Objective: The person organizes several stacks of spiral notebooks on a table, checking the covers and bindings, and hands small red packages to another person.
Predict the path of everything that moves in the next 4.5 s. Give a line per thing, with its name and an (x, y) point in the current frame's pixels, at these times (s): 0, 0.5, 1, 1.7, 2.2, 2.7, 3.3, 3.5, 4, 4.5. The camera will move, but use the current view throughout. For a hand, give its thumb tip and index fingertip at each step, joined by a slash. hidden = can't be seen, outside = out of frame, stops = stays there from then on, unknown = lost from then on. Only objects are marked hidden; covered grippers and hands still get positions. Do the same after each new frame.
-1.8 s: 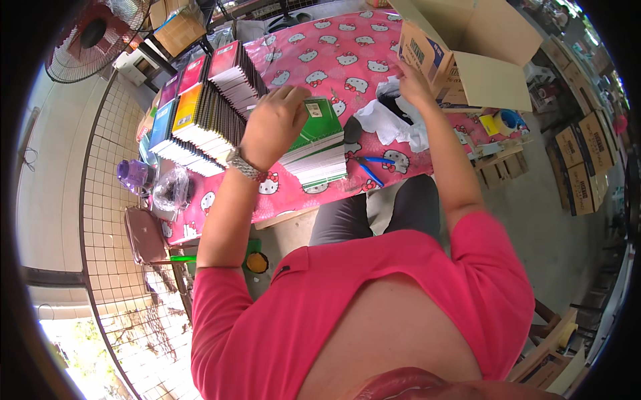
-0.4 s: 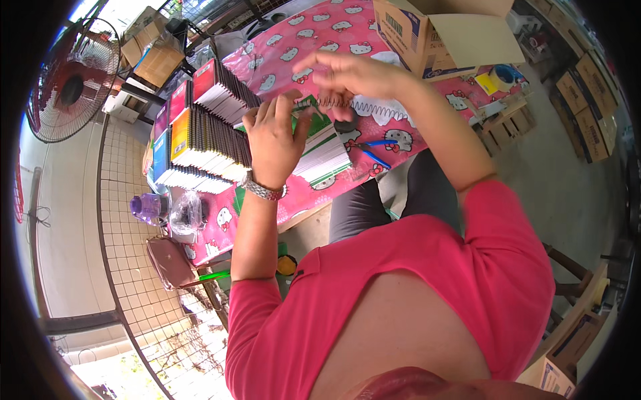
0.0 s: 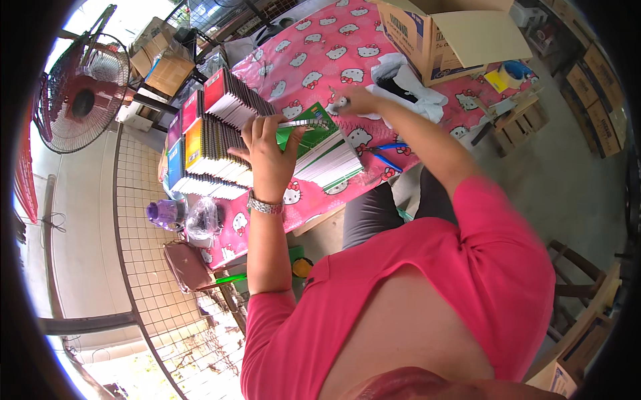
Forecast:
green notebook: (298, 127) (307, 116) (303, 121) (300, 122) (297, 108) (303, 109) (295, 107) (265, 125) (256, 207) (256, 207)
dark grey rubber pad: (338, 105) (322, 93) (312, 83) (289, 97) (354, 133) hidden hidden hidden (357, 132) (357, 132)
blue-handled pliers: (382, 154) (382, 154) (382, 154) (382, 154) (382, 154) (351, 135) (306, 144) (322, 142) (383, 155) (383, 155)
black spiral coil: (335, 122) (345, 100) (332, 109) (299, 112) (289, 96) (298, 97) (295, 100) (259, 120) hidden hidden
left hand: (300, 127)/(284, 119) (313, 121)/(288, 113) (306, 121)/(283, 113) (286, 123)/(271, 119) (273, 120)/(269, 116) (282, 124)/(278, 123) (283, 139)/(277, 128) (253, 162)/(245, 155) (254, 224)/(244, 224) (320, 149)/(319, 136)
right hand: (341, 116)/(336, 110) (326, 83)/(301, 91) (315, 87)/(289, 98) (296, 96)/(277, 108) (349, 133)/(349, 119) (350, 148)/(349, 116) (318, 157)/(307, 139) (329, 143)/(317, 133) (379, 113)/(378, 106) (382, 91)/(390, 89)

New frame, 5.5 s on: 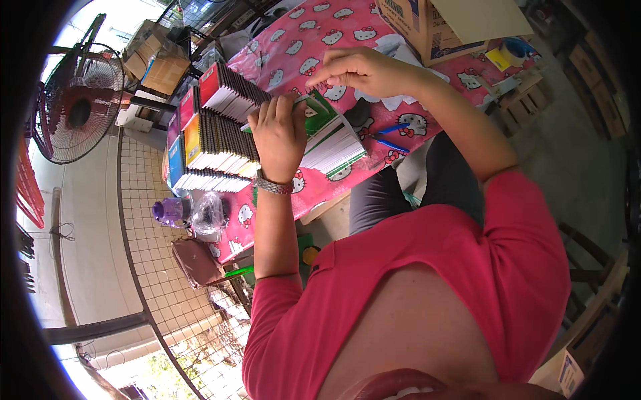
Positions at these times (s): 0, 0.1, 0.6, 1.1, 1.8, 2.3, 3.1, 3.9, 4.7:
dark grey rubber pad: (359, 113) (359, 113) (359, 113) (359, 113) (359, 113) (364, 102) (296, 71) (297, 55) (374, 106)
black spiral coil: (330, 88) (330, 88) (332, 87) (334, 89) (351, 118) (355, 110) (349, 91) (338, 97) (330, 87)
left hand: (301, 104)/(296, 99) (301, 104)/(296, 98) (300, 103)/(295, 96) (310, 107)/(301, 91) (305, 110)/(299, 104) (308, 110)/(296, 102) (311, 111)/(286, 108) (298, 112)/(291, 102) (292, 107)/(282, 102)
right hand: (331, 84)/(315, 86) (332, 84)/(313, 87) (328, 85)/(311, 87) (324, 94)/(311, 83) (350, 130)/(344, 112) (354, 118)/(345, 103) (307, 82)/(287, 92) (303, 71)/(288, 66) (323, 68)/(326, 78)

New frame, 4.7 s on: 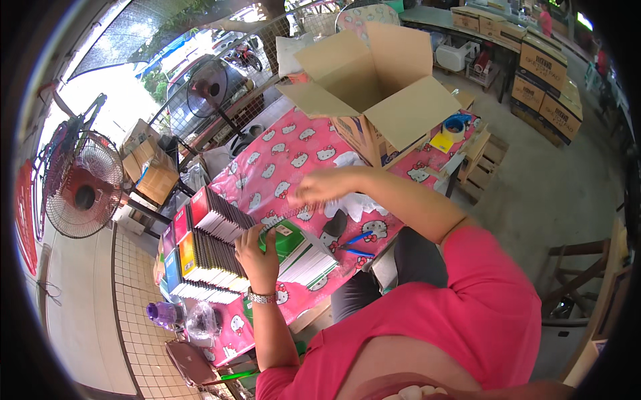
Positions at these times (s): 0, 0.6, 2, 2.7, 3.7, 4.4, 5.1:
dark grey rubber pad: (335, 224) hidden hidden hidden (330, 241) (275, 196) (266, 213)
black spiral coil: (298, 213) (298, 216) (301, 220) (295, 230) (318, 212) (308, 211) (291, 216)
left hand: (271, 232)/(262, 228) (273, 234)/(265, 228) (278, 233)/(274, 227) (282, 238)/(278, 227) (282, 228)/(271, 220) (268, 230)/(256, 225) (268, 233)/(259, 227)
right hand: (292, 199)/(296, 205) (300, 222)/(300, 211) (307, 227)/(297, 223) (306, 233)/(293, 224) (333, 240)/(322, 223) (271, 203)/(256, 212) (266, 209)/(251, 216)

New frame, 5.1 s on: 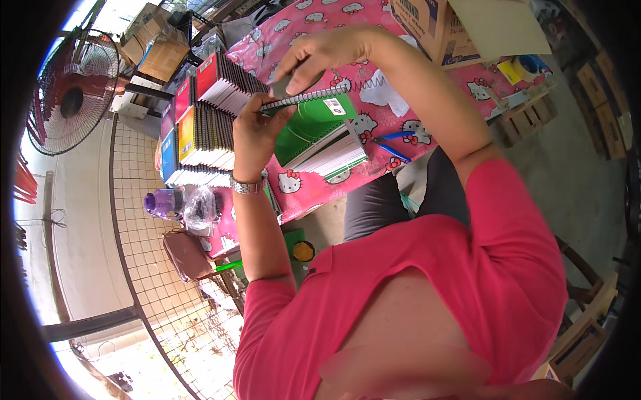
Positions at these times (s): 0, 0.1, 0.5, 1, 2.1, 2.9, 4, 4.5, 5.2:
green notebook: (311, 109) (308, 109) (298, 96) (302, 97) (262, 201) (252, 203) stops
green notebook: hidden hidden (305, 133) (305, 133) (305, 133) (305, 133) (308, 122) (314, 113) (317, 120)
dark grey rubber pad: (293, 83) (296, 75) (354, 120) (363, 120) stops
blue-handled pliers: (389, 143) (389, 143) (389, 143) (378, 113) (383, 138) (389, 142) stops
black spiral coil: (325, 93) (319, 93) (296, 77) (294, 79) hidden hidden hidden hidden hidden
black spiral coil: hidden hidden hidden hidden hidden (393, 65) (344, 88) (338, 82) (335, 98)
left hand: (289, 111)/(278, 102) (287, 110)/(276, 101) (273, 103)/(269, 101) (274, 111)/(271, 106) (246, 187)/(246, 183) (286, 141)/(273, 125) (296, 124)/(304, 107) (310, 100)/(310, 90) (308, 105)/(304, 99)
right hand: (294, 78)/(269, 87) (291, 84)/(274, 85) (350, 122)/(348, 105) (367, 137)/(368, 107) (384, 139)/(378, 127) (402, 63)/(401, 55) (343, 93)/(328, 82) (334, 83)/(318, 76) (328, 105)/(323, 95)

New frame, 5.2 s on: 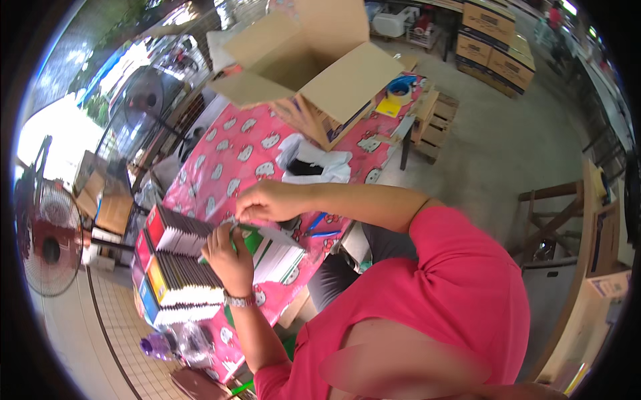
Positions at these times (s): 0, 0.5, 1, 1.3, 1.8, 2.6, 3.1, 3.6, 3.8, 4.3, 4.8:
green notebook: (243, 240) (247, 242) (246, 242) (245, 238) (244, 236) (238, 243) (238, 241) (227, 231) (227, 234) (227, 233) (225, 317)
dark grey rubber pad: (290, 223) (287, 224) (285, 224) (272, 205) (252, 211) (234, 213) (236, 216) (275, 230) stops
blue-handled pliers: (317, 228) (317, 228) (317, 228) (317, 228) (317, 228) (317, 228) (317, 228) (319, 232) (294, 223) (230, 265) (313, 236)
black spiral coil: (250, 218) (252, 223) (273, 230) (281, 217) (266, 219) (252, 219) (239, 223) (221, 213) (221, 216) (222, 222) (217, 310)
left hand: (235, 230)/(231, 227) (242, 234)/(232, 226) (239, 233)/(234, 231) (241, 232)/(228, 232) (249, 235)/(230, 236) (240, 238)/(221, 235) (228, 247)/(216, 246) (212, 249)/(210, 245) (215, 249)/(212, 246) (223, 258)/(215, 252) (212, 330)/(211, 329)
right hand: (247, 225)/(241, 219) (245, 227)/(227, 215) (286, 235)/(284, 212) (274, 218)/(277, 209) (254, 206)/(234, 220) (248, 211)/(230, 225) (244, 210)/(234, 215) (322, 234)/(311, 216) (303, 231)/(292, 210) (252, 270)/(243, 259) (320, 233)/(310, 223)

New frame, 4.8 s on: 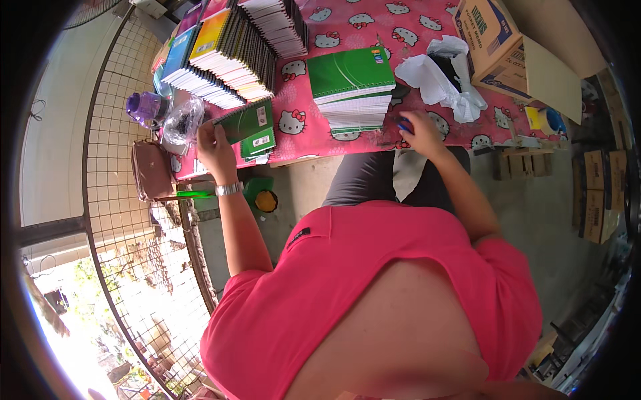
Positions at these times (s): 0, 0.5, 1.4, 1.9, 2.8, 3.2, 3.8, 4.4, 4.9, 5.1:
green notebook: (243, 122) (254, 134) stops
green notebook: (350, 72) (350, 72) (359, 64) (349, 61) (364, 70) (347, 73) (361, 71) (351, 74) (355, 73) (359, 70)
dark grey rubber pad: (400, 93) (400, 93) (400, 93) (400, 93) (400, 93) (400, 93) (383, 92) (417, 49) (424, 38) (409, 39)
black spiral coil: (240, 110) (240, 134) hidden hidden hidden hidden hidden hidden hidden hidden
black spiral coil: hidden (431, 63) (432, 61) (407, 34) (385, 54) (368, 61) (399, 85) (394, 76) (392, 67) (390, 62)
left hand: (218, 126)/(216, 125) (242, 149)/(234, 154) (347, 52)/(359, 43) (375, 54)/(351, 42) (363, 62)/(360, 44) (352, 66)/(349, 52) (361, 63)/(357, 58) (351, 67)/(330, 53) (360, 69)/(338, 51) (358, 68)/(336, 49)
right hand: (402, 128)/(402, 111) (427, 73)/(431, 66) (435, 64)/(434, 64) (411, 35)/(403, 24) (380, 69)/(374, 43) (383, 34)/(380, 24) (374, 100)/(377, 78) (393, 44)/(358, 37) (396, 38)/(363, 36) (382, 54)/(357, 48)

